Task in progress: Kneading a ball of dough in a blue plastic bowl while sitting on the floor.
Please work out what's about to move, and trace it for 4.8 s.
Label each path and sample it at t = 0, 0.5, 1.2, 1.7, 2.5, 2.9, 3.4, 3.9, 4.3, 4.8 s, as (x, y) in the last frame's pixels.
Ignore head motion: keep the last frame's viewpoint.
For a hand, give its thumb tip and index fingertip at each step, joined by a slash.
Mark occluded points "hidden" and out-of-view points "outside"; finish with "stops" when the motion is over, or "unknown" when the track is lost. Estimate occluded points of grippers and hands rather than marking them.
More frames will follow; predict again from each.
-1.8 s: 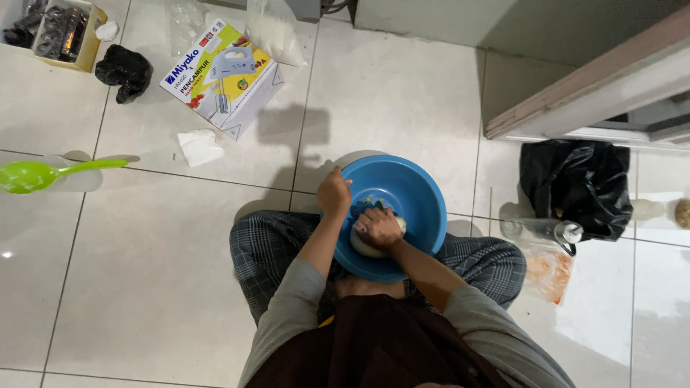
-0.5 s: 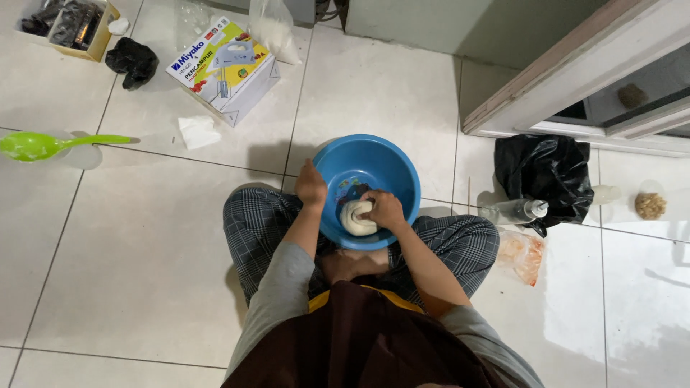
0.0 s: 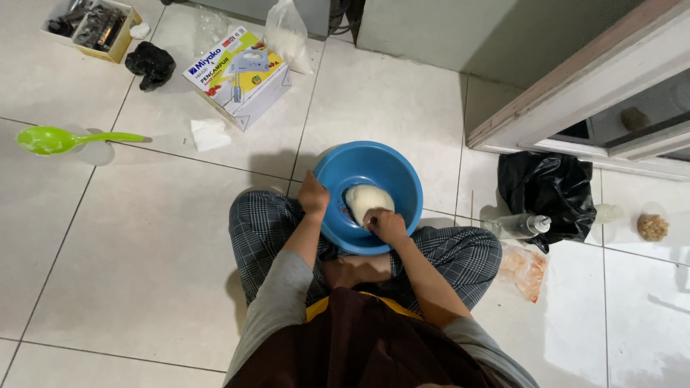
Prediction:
white ball of dough: (369, 204) (362, 221) (363, 227) (362, 200) (369, 221) (368, 204) (367, 202) (353, 225) (361, 214) (359, 209)
blue plastic bowl: (365, 197) (368, 206) (368, 204) (369, 202) (370, 205) (371, 204) (372, 206) (370, 200) (371, 201) (370, 212)
left hand: (319, 183)/(308, 171) (326, 180)/(313, 170) (325, 179)/(314, 173) (327, 176)/(315, 172) (331, 178)/(319, 170) (331, 177)/(320, 170) (332, 179)/(320, 171) (332, 175)/(320, 167) (332, 175)/(321, 167) (330, 183)/(319, 177)
right hand: (366, 225)/(368, 221) (353, 178)/(360, 191) (355, 231)/(361, 221) (348, 170)/(349, 175) (366, 232)/(368, 208) (350, 188)/(359, 182) (354, 176)/(362, 177) (348, 224)/(353, 225) (340, 199)/(348, 199) (344, 177)/(347, 179)

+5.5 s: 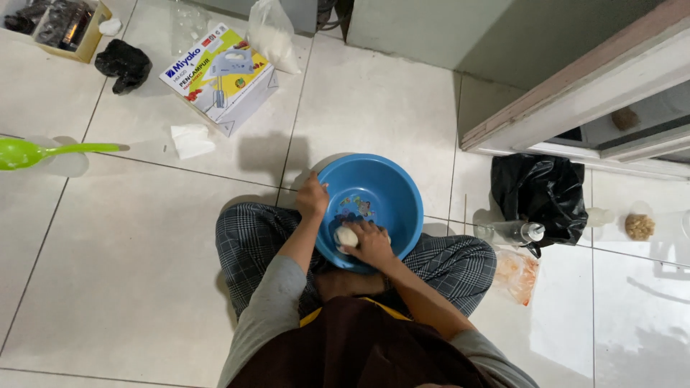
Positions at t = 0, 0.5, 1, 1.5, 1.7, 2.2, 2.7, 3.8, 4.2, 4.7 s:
white ball of dough: (348, 237) (353, 217) (357, 215) (356, 218) (350, 220) (337, 231) (333, 211) (345, 212) (345, 209) (340, 227)
left hand: (325, 185)/(312, 175) (325, 184)/(313, 176) (327, 185)/(315, 177) (322, 187)/(309, 177) (318, 190)/(304, 182) (313, 190)/(301, 183) (311, 187)/(298, 182) (313, 192)/(300, 186) (314, 193)/(298, 186) (316, 195)/(304, 188)
right hand: (343, 247)/(346, 223) (340, 193)/(346, 192) (350, 180)/(353, 186) (383, 199)/(380, 208) (372, 199)/(366, 209) (316, 222)/(318, 214) (321, 198)/(326, 199) (351, 215)/(374, 208) (359, 200)/(363, 203) (323, 218)/(326, 202)

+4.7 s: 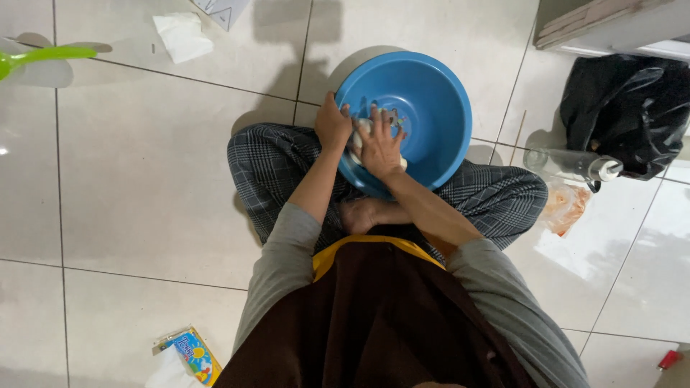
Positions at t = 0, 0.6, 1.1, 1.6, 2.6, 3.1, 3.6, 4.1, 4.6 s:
white ball of dough: (373, 148) (375, 129) (386, 125) (386, 119) (369, 135) (371, 123) (377, 108) (377, 129) (386, 116)
blue plastic bowl: (401, 124) (402, 130) (397, 115) (400, 114) (396, 117) (397, 122) (397, 121) (400, 112) (403, 109)
right hand: (353, 136)/(358, 116) (364, 98)/(373, 96) (376, 113)/(380, 104) (423, 105)/(420, 105) (347, 142)/(351, 132) (352, 119)/(361, 107) (369, 83)/(373, 81) (373, 127)/(372, 109) (399, 134)/(401, 112)

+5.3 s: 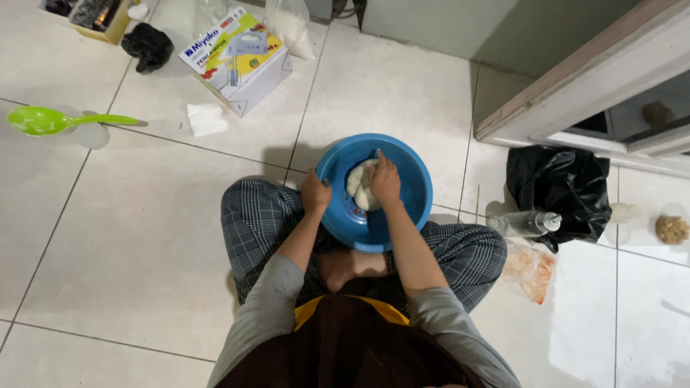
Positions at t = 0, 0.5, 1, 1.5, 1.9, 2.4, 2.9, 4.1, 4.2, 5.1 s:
white ball of dough: (365, 185) (366, 187) (356, 199) (355, 209) (354, 205) (351, 193) (352, 189) (360, 217) (365, 211) (357, 206)
right hand: (368, 167)/(376, 155) (366, 176)/(377, 170) (354, 182)/(350, 180) (335, 207)/(334, 197) (330, 208)/(333, 196) (331, 175)/(334, 178) (338, 162)/(342, 170) (354, 220)/(365, 197) (360, 212)/(375, 190) (377, 199)/(381, 197)

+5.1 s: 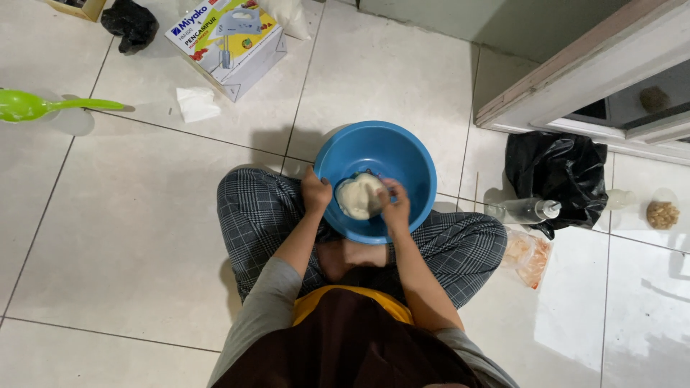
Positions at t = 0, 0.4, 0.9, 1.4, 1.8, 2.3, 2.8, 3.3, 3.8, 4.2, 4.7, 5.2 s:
white ball of dough: (360, 196) (360, 196) (349, 197) (349, 194) (347, 197) (346, 191) (347, 189) (349, 195) (359, 179) (351, 170) (348, 164) (347, 183)
left hand: (322, 179)/(307, 167) (323, 180)/(310, 168) (322, 178)/(310, 171) (318, 173)/(312, 171) (317, 173)/(310, 172) (319, 179)/(309, 178) (318, 177)/(311, 172) (320, 170)/(307, 161) (319, 175)/(306, 164) (319, 176)/(305, 164) (318, 174)/(304, 163) (319, 165)/(306, 160)
right hand: (380, 189)/(383, 187) (393, 168)/(387, 172) (346, 175)/(347, 178) (326, 189)/(328, 183) (326, 186)/(330, 182) (331, 167)/(337, 170) (339, 155)/(342, 163) (346, 178)/(352, 175) (359, 186)/(362, 173) (351, 190)/(340, 179) (360, 178)/(348, 167) (341, 150)/(348, 156)

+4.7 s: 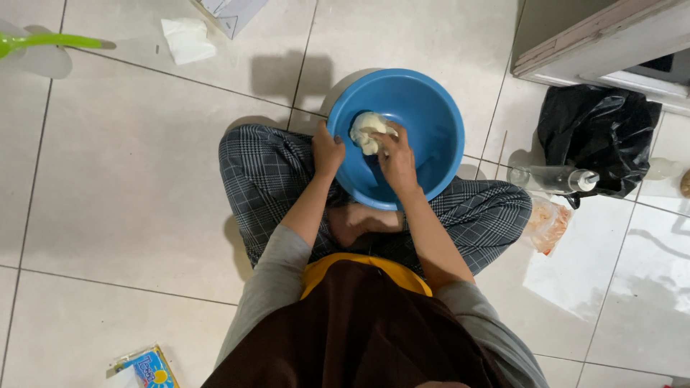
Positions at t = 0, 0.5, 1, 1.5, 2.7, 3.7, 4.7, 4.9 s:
white ball of dough: (372, 133) (368, 146) (371, 177) (379, 181) (379, 151) (380, 182) (389, 160) (387, 161)
left hand: (336, 135)/(321, 121) (338, 124)/(324, 117) (338, 130)/(324, 118) (339, 132)/(328, 122) (343, 127)/(331, 118) (344, 129)/(333, 115) (344, 137)/(336, 123) (346, 139)/(336, 124)
right hand: (385, 149)/(373, 137) (364, 109)/(371, 114) (363, 177)/(372, 178) (368, 192)/(382, 190) (373, 113)/(380, 111) (381, 192)/(390, 174) (429, 144)/(432, 139) (420, 138)/(419, 137)

